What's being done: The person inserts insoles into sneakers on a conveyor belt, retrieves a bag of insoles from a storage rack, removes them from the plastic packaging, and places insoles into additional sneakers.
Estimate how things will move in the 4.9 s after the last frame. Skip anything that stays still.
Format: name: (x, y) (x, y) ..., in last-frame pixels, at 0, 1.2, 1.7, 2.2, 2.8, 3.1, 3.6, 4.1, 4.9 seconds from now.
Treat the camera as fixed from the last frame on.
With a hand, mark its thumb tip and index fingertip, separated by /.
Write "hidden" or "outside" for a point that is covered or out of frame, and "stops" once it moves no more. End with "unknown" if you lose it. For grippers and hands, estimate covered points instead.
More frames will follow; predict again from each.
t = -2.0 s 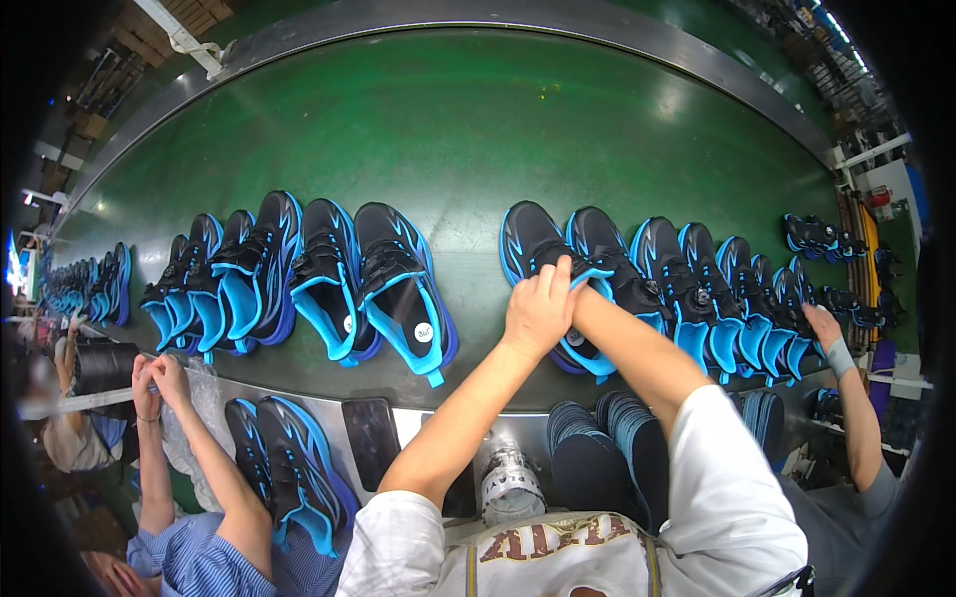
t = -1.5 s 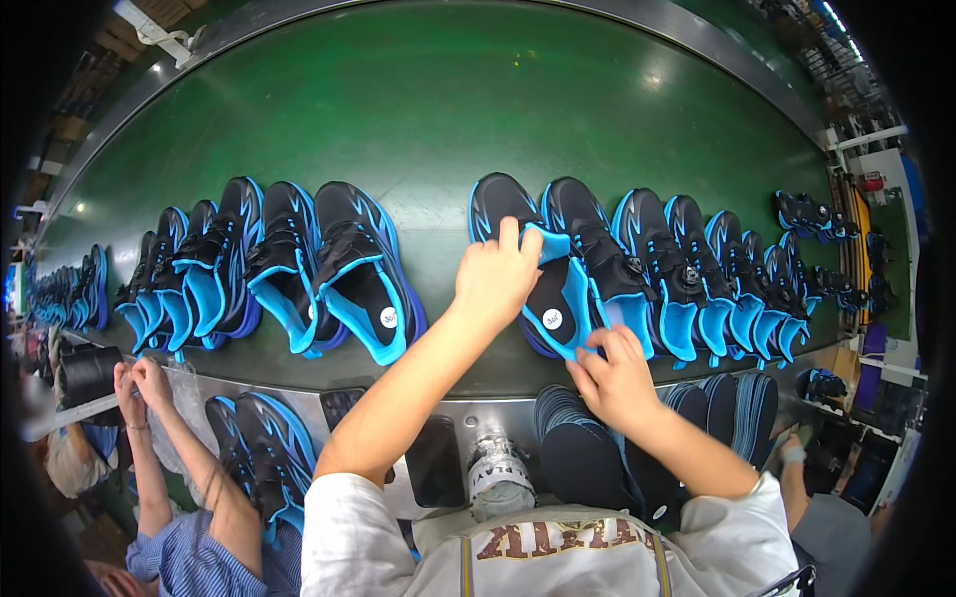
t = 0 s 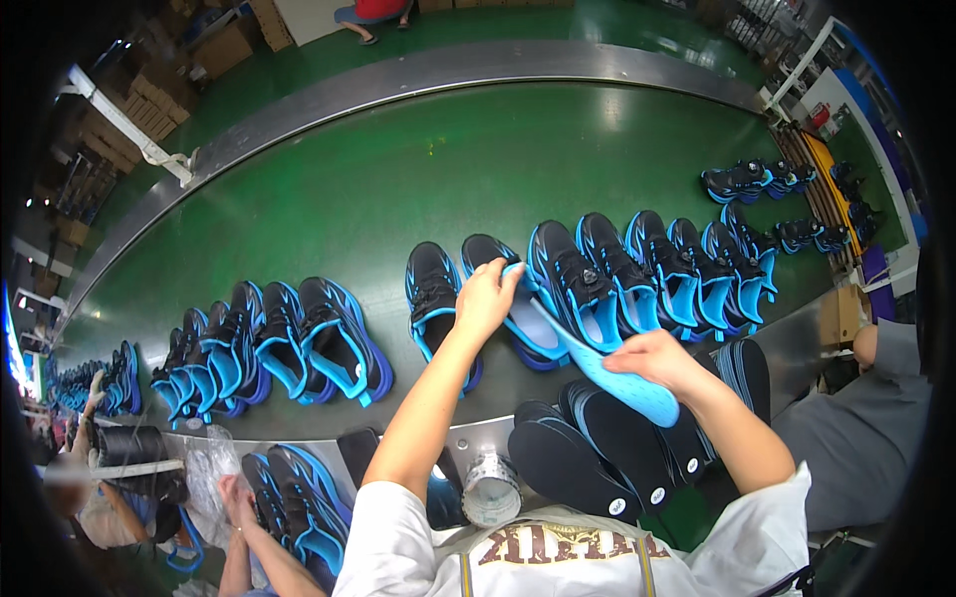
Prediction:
black and blue sneaker: (512, 300) (505, 294) (508, 299) (508, 298) (506, 300) (505, 306) (503, 311) (490, 313) (490, 313)
black insole with blue underside: (605, 369) (513, 306) (516, 312) (531, 340) (521, 323) stops
black insole with blue underside: hidden hidden hidden hidden hidden hidden (613, 456) (603, 448) (659, 327)
left hand: (523, 272)/(505, 263) (505, 259)/(496, 279) (506, 266)/(497, 282) (521, 283)/(503, 276) (510, 308)/(499, 291) (505, 323)/(496, 314) (482, 312)/(481, 303) (428, 291)/(436, 307) (591, 252)/(562, 268)
right hand: (606, 367)/(608, 367) (519, 319)/(522, 316) (536, 342)/(531, 328) (494, 319)/(489, 307) (553, 375)/(554, 362) (573, 397)/(566, 383) (611, 348)/(621, 333) (621, 464)/(627, 436) (676, 361)/(680, 350)

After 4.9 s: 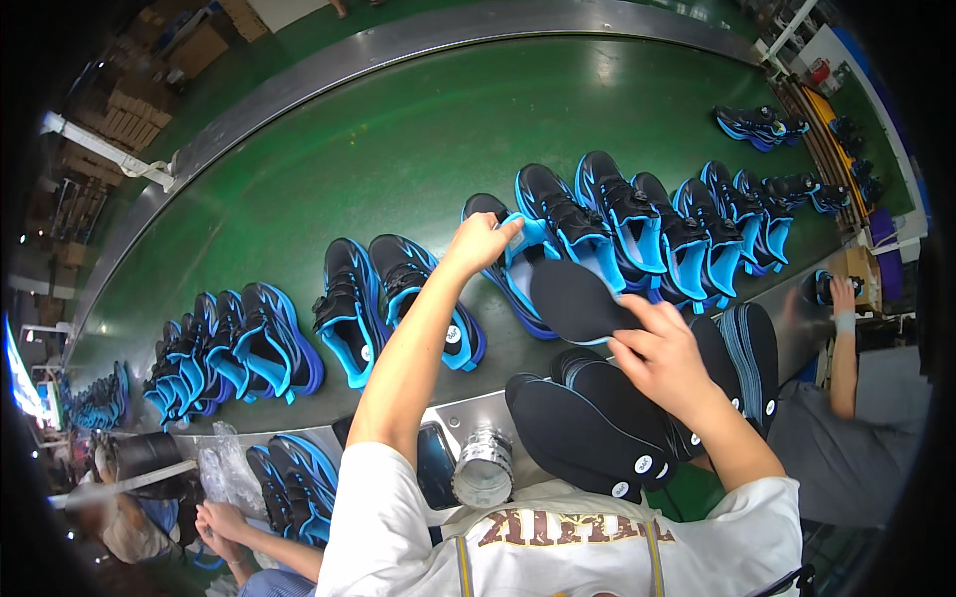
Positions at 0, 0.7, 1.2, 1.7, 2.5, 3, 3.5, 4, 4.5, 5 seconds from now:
black and blue sneaker: (568, 231) (568, 231) (568, 231) (568, 231) (568, 231) (568, 231) (568, 231) (568, 231) (551, 244) (553, 245)
black insole with blue underside: (595, 309) (534, 286) (526, 285) stops
black insole with blue underside: hidden hidden hidden hidden hidden hidden (670, 396) (688, 384) (632, 286) (576, 258)
left hand: (521, 222)/(494, 243) (513, 235)/(497, 252) (514, 237)/(497, 258) (518, 241)/(506, 242) (518, 251)/(510, 236) (493, 282)/(484, 277) (473, 250)/(469, 253) (583, 240)/(562, 227) (566, 205)/(541, 218) (556, 211)/(535, 224)
right hand: (617, 351)/(623, 338) (551, 326)/(560, 305) (536, 301)/(537, 298) (533, 303)/(529, 293) (544, 339)/(564, 325) (565, 357)/(557, 331) (661, 461)/(660, 442) (698, 434)/(711, 400) (637, 284)/(635, 285) (584, 290)/(593, 269)

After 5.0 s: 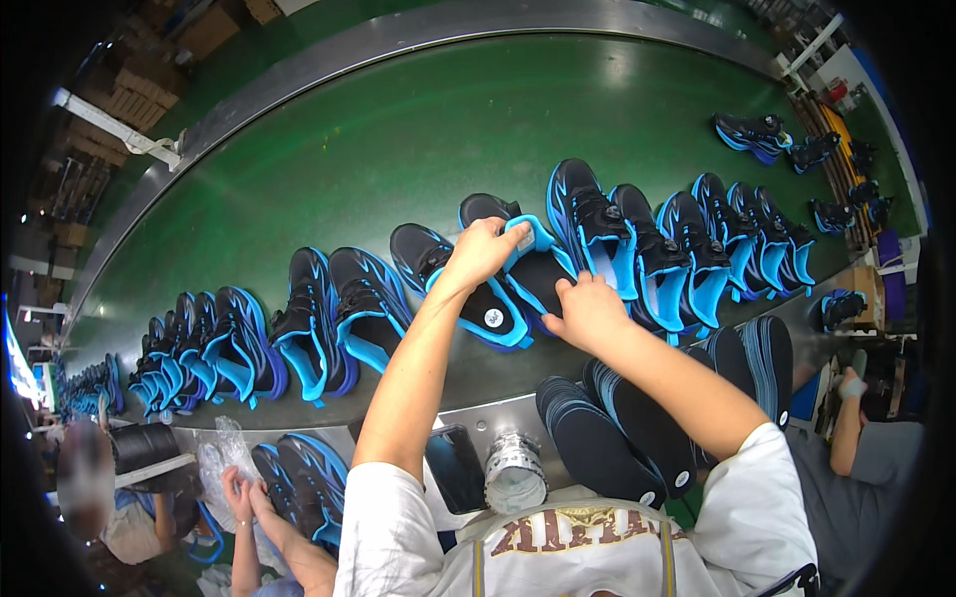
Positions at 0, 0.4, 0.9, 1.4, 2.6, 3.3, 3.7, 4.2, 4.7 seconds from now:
black and blue sneaker: (592, 231) (592, 231) (592, 231) (592, 231) (592, 231) (607, 266) stops
black and blue sneaker: (695, 257) (695, 257) (695, 257) (695, 257) (698, 228) stops
black insole with blue underside: hidden hidden hidden hidden (657, 436) (646, 435) (702, 314) (637, 277) (634, 278)
left hand: (523, 227)/(503, 238) (526, 231)/(509, 246) (517, 232)/(499, 232) (518, 256)/(508, 240) (535, 257)/(521, 274) (612, 228)/(581, 232) (612, 228)/(583, 251) (605, 228)/(580, 251) (615, 231)/(588, 246)
right hand: (550, 312)/(563, 290) (543, 289)/(544, 284) (544, 305)/(542, 297) (548, 338)/(575, 331) (687, 308)/(694, 286) (651, 495)/(671, 469) (690, 326)/(694, 322) (648, 304)/(649, 301) (637, 309)/(643, 292)

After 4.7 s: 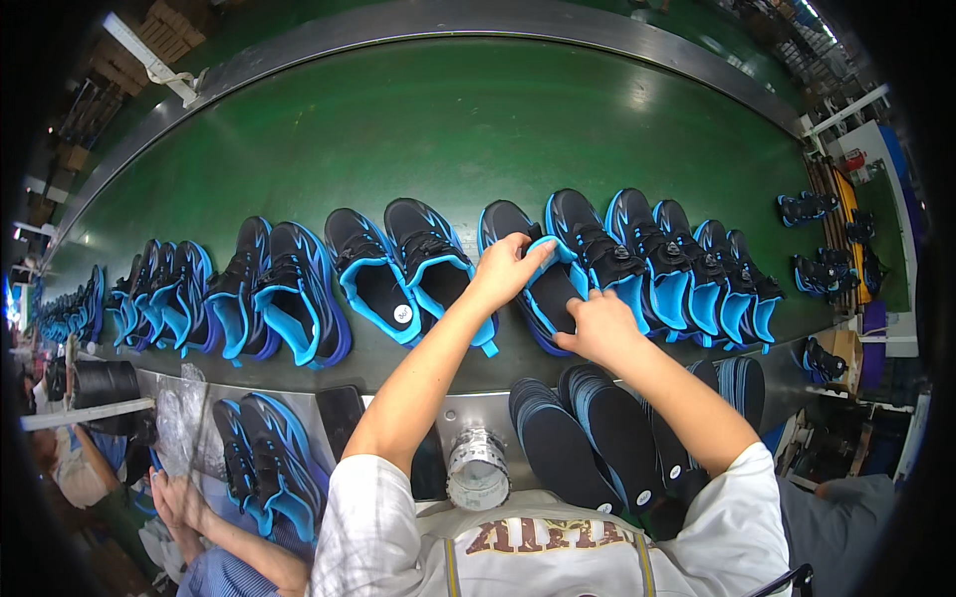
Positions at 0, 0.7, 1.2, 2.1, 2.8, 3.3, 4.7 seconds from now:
black insole with blue underside: (554, 296) (549, 289) (549, 293) (564, 320) (562, 297) stops
black insole with blue underside: hidden hidden hidden hidden hidden (736, 429) (671, 414)
left hand: (550, 245)/(524, 256) (547, 248)/(523, 268) (552, 249)/(531, 257) (561, 266)/(537, 248) (537, 290)/(538, 278) (517, 317)/(500, 326) (569, 474)/(576, 464)
right hand: (563, 329)/(575, 313) (557, 319)/(558, 312) (559, 321)/(553, 311) (528, 304)/(522, 294) (589, 372)/(591, 357) (806, 580)/(832, 525) (684, 458)/(705, 426)

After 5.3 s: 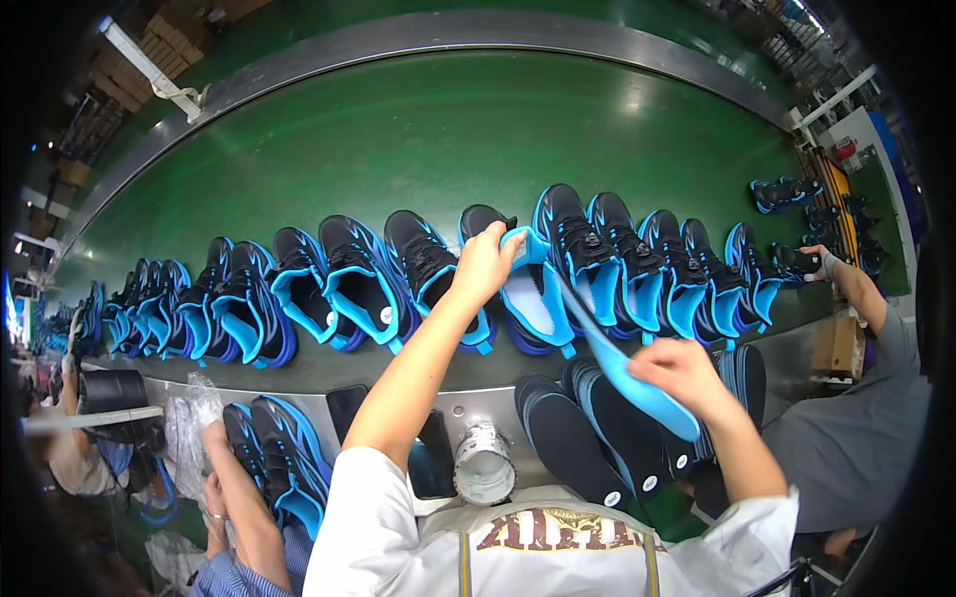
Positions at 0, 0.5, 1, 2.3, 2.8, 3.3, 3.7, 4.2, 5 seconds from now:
black and blue sneaker: (627, 261) (627, 261) (627, 261) (627, 261) (627, 261) (627, 261) (647, 258) stops
black and blue sneaker: (672, 273) (672, 273) (672, 273) (672, 273) (672, 273) (672, 273) (694, 248) stops
black insole with blue underside: (620, 363) (523, 292) (516, 295) (513, 303) (526, 302) stops
black insole with blue underside: hidden hidden hidden hidden hidden (614, 443) (614, 443) (611, 434) (599, 279)
left hand: (525, 234)/(503, 239) (517, 241)/(495, 250) (512, 248)/(493, 262) (504, 260)/(502, 237) (505, 288)/(505, 267) (465, 231)/(472, 216) (614, 334)/(610, 310) (613, 243)/(587, 223) (607, 238)/(585, 258)
right hand: (636, 372)/(634, 367) (532, 322)/(542, 311) (523, 304)/(525, 302) (531, 332)/(522, 320) (545, 360)/(554, 350) (635, 344)/(644, 319) (680, 317)/(684, 302) (621, 484)/(640, 461) (605, 295)/(604, 291)

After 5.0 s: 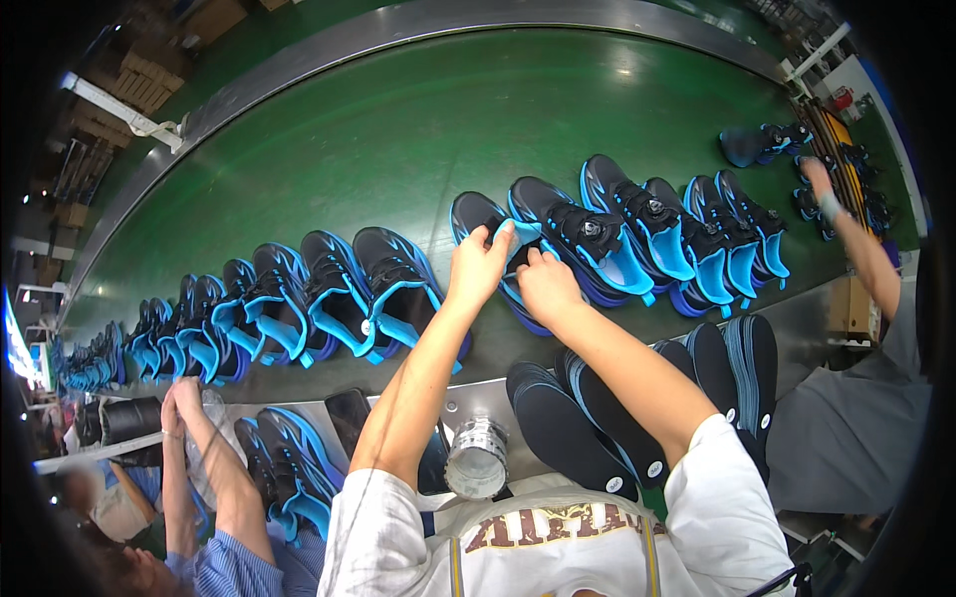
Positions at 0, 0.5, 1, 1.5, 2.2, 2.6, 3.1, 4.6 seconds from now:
black insole with blue underside: hidden hidden hidden hidden hidden hidden (659, 392) (588, 266)
left hand: (510, 226)/(494, 250) (507, 234)/(495, 232) (506, 234)/(503, 238) (509, 238)/(502, 235) (511, 263)/(510, 246) (484, 267)/(484, 255) (533, 251)/(538, 239) (584, 212)/(571, 235)
right hand: (527, 285)/(529, 281) (544, 304)/(551, 296) (529, 294)/(531, 290) (552, 305)/(549, 294) (570, 341)/(565, 320) (574, 368)/(564, 329) (673, 449)/(688, 414) (598, 275)/(600, 272)

